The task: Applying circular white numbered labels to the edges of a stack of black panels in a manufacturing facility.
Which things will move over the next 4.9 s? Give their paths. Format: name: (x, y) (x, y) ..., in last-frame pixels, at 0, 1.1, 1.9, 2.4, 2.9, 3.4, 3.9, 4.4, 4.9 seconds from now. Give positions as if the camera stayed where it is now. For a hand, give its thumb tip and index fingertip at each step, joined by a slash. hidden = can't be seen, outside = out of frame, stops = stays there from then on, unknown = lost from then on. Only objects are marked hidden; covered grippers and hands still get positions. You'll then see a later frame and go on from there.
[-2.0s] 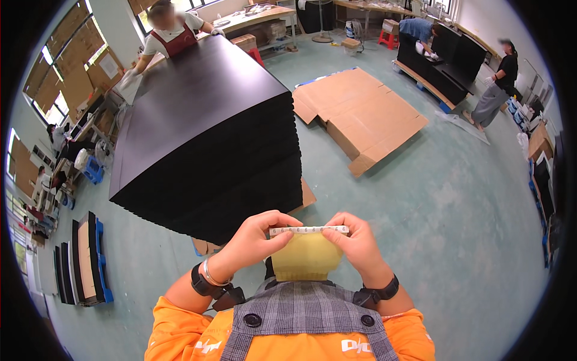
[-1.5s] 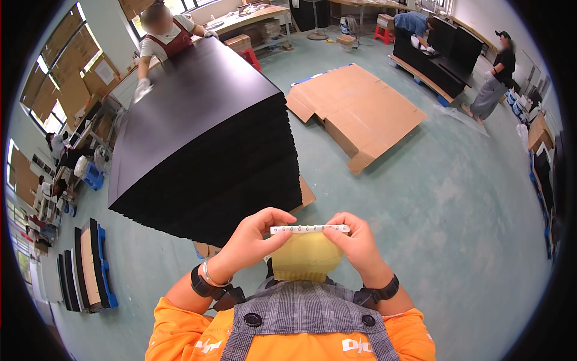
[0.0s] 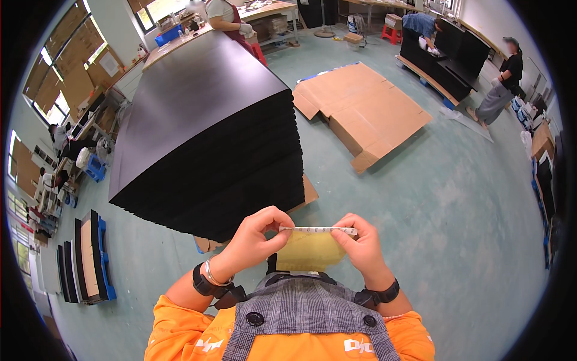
left hand: (287, 234)/(289, 228) (284, 234)/(285, 228) (303, 235)/(307, 228) (304, 236)/(315, 228) (300, 236)/(313, 228) (300, 234)/(313, 228) (303, 233)/(314, 223) (302, 230)/(316, 226) (309, 232)/(322, 221)
right hand: (333, 231)/(334, 231) (334, 231)/(335, 231) (324, 235)/(324, 233) (322, 235)/(323, 233) (325, 233)/(324, 228) (325, 231)/(323, 229) (323, 227)/(323, 229) stops

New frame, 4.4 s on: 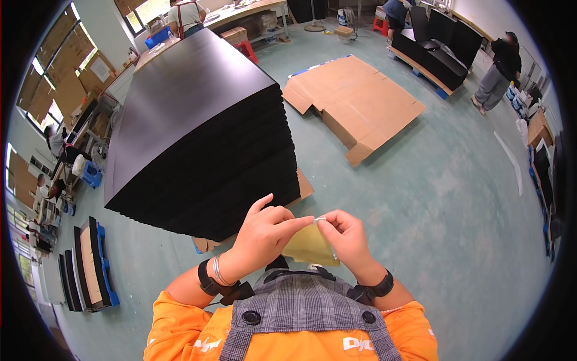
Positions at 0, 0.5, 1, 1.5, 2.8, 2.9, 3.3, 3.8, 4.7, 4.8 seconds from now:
yellow backing sheet of white numbered labels: (308, 244) (309, 242) (309, 244) (302, 237) (267, 262) (259, 266) (222, 282) (197, 306) (225, 227) (233, 211)
left hand: (294, 225)/(308, 221) (301, 227)/(313, 216) (299, 229)/(312, 220) (280, 223)/(282, 200) (255, 242)/(261, 239) (249, 246)/(254, 244) (208, 273)/(211, 270) (183, 298)/(184, 294) (208, 213)/(209, 212) (218, 196)/(219, 195)
right hand: (319, 222)/(315, 222) (317, 221)/(313, 220) (319, 221)/(312, 223) (328, 211)/(320, 214) (285, 237)/(286, 236) (278, 240)/(279, 239) (237, 263)/(236, 261) (208, 286)/(205, 283) (245, 203)/(239, 203) (255, 188)/(248, 187)

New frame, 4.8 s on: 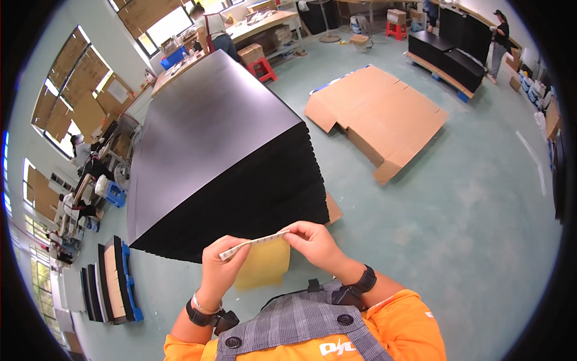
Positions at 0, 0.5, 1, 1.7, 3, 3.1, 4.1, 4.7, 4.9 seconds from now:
yellow backing sheet of white numbered labels: (263, 262) (290, 224) (289, 221) (282, 228) (247, 212) (249, 212) (257, 243) (275, 240) (273, 240)
left hand: (247, 247)/(248, 246) (276, 210)/(277, 209) (276, 206)/(276, 206) (272, 210)/(272, 210) (250, 208)/(247, 208) (254, 207)/(250, 206) (290, 220)/(285, 222) (282, 237)/(279, 235) (280, 237)/(277, 235)
right hand: (285, 237)/(278, 235) (312, 200)/(312, 191) (316, 193)/(315, 188) (303, 197)/(302, 193) (292, 150)/(285, 126) (291, 148)/(284, 123) (300, 143)/(287, 124) stops

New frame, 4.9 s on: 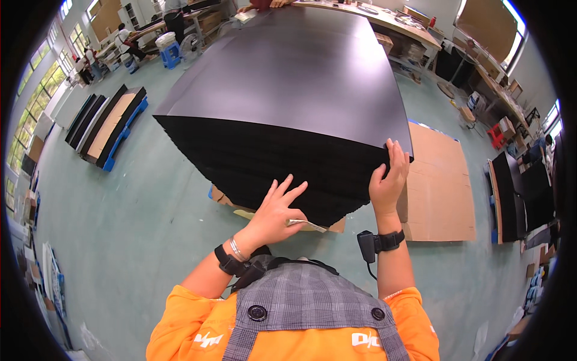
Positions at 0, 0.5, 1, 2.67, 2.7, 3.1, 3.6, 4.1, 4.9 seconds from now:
yellow backing sheet of white numbered labels: (295, 222) (295, 221) (285, 227) (170, 239) (170, 238) (170, 238) (170, 241) (170, 245) (178, 248)
left hand: (303, 225)/(301, 222) (302, 224)/(301, 220) (292, 228)/(291, 227) (164, 236)/(165, 234) (164, 235)/(165, 233) (165, 236)/(167, 233) (165, 240)/(167, 237) (164, 243)/(164, 239) (174, 243)/(175, 240)
right hand: (386, 166)/(395, 144) (385, 167)/(393, 146) (388, 167)/(395, 146) (277, 162)/(267, 143) (279, 163)/(269, 143) (280, 167)/(274, 147) (275, 172)/(268, 153) (273, 168)/(270, 148) (277, 176)/(278, 158)

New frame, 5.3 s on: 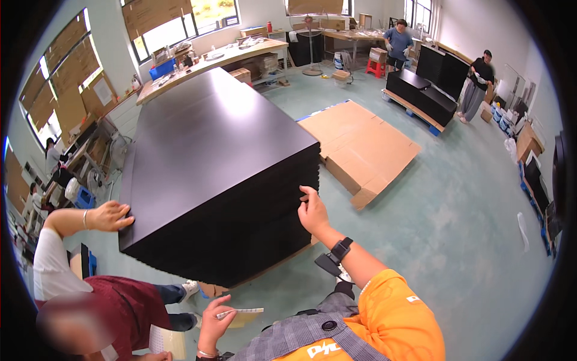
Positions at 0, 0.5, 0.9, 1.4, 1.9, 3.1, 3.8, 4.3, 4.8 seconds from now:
yellow backing sheet of white numbered labels: (242, 316) (311, 204) (306, 203) (304, 207) (306, 210) (310, 210) (317, 207) (321, 210) (318, 232)
left hand: (236, 314)/(234, 311) (303, 205)/(305, 201) (300, 204)/(301, 199) (299, 209)/(300, 202) (301, 212)/(302, 204) (303, 211)/(305, 204) (312, 210)/(313, 204) (318, 214)/(319, 208) (319, 233)/(317, 231)
right hand: (304, 204)/(303, 187) (325, 176)/(323, 160) (318, 183)/(313, 161) (319, 188)/(318, 167) (319, 197)/(318, 176) (316, 204)/(315, 192) (310, 198)/(314, 178) (304, 176)/(310, 146) (303, 157)/(308, 129)

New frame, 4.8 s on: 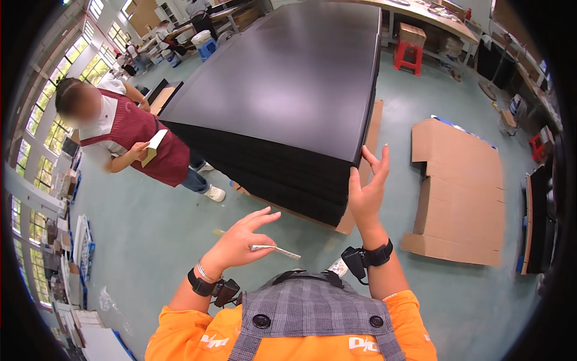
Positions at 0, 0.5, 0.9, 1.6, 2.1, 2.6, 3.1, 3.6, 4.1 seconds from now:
yellow backing sheet of white numbered labels: (272, 248) (226, 268) (212, 277) (209, 276) (216, 275) (219, 278) (219, 280) (220, 284) (217, 284)
left hand: (272, 251)/(272, 247) (228, 271)/(227, 268) (216, 279)/(216, 276) (206, 277)/(205, 274) (212, 277)/(211, 273) (214, 278)/(214, 274) (215, 280)/(215, 276) (216, 284)/(216, 281) (216, 285)/(217, 282)
right hand: (350, 170)/(386, 147) (352, 158)/(391, 139) (374, 154)/(406, 136) (351, 152)/(393, 124) (361, 157)/(394, 125) (350, 153)/(397, 127) (364, 155)/(394, 126) (353, 154)/(399, 129) (367, 154)/(395, 128)

